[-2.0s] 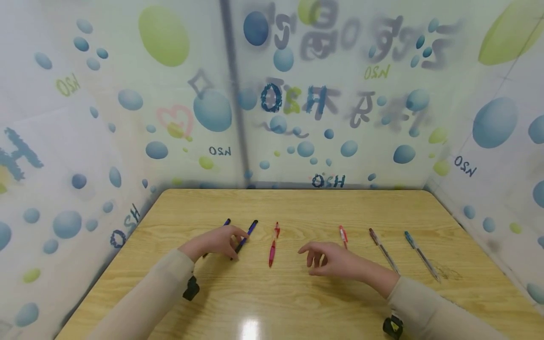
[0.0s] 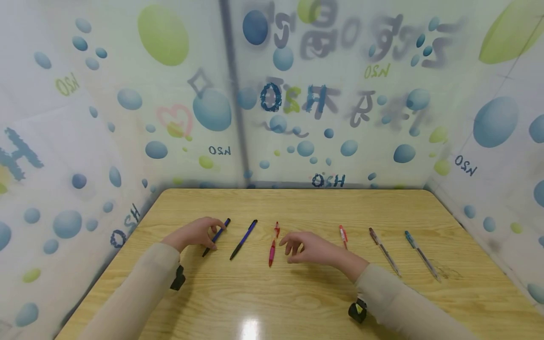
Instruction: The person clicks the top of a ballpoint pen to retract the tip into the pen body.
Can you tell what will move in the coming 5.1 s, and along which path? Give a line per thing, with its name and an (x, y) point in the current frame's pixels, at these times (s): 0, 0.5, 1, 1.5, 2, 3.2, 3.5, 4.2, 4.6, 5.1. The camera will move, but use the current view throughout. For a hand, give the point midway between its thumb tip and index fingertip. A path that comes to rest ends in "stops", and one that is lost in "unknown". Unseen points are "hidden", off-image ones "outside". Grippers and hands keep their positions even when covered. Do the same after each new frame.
blue ballpoint pen with black ends: (217, 237) (217, 238) (218, 238) (230, 232) (253, 230) (291, 222) (297, 222) (305, 225) stops
left hand: (218, 240) (216, 241) (216, 242) (227, 233) (247, 232) (284, 230) (290, 232) (299, 237) (301, 235) (302, 232)
right hand: (279, 253) (278, 251) (275, 251) (274, 243) (278, 233) (305, 214) (307, 209) (304, 201) stops

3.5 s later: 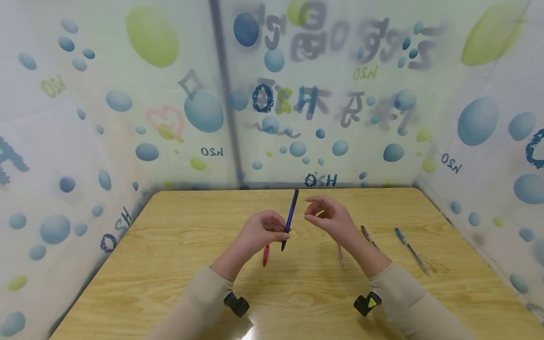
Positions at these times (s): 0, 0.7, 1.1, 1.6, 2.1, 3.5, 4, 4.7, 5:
blue ballpoint pen with black ends: (290, 219) (298, 222) (299, 221) (299, 220) (297, 221) (295, 219) (291, 223) (267, 225) (253, 221)
left hand: (283, 232) (293, 236) (294, 234) (296, 231) (295, 233) (291, 233) (286, 237) (261, 237) (246, 234)
right hand: (300, 209) (297, 201) (297, 199) (297, 199) (296, 201) (294, 199) (296, 202) (306, 216) (311, 223)

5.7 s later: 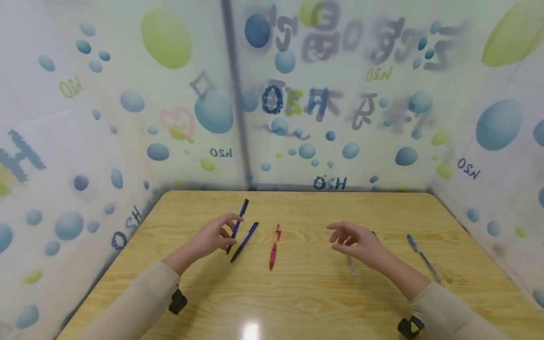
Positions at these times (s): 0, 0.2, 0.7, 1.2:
blue ballpoint pen with black ends: (237, 226) (231, 227) (225, 235) hidden
left hand: (236, 231) (231, 233) (223, 240) unknown
right hand: (324, 237) (327, 239) (333, 250) unknown

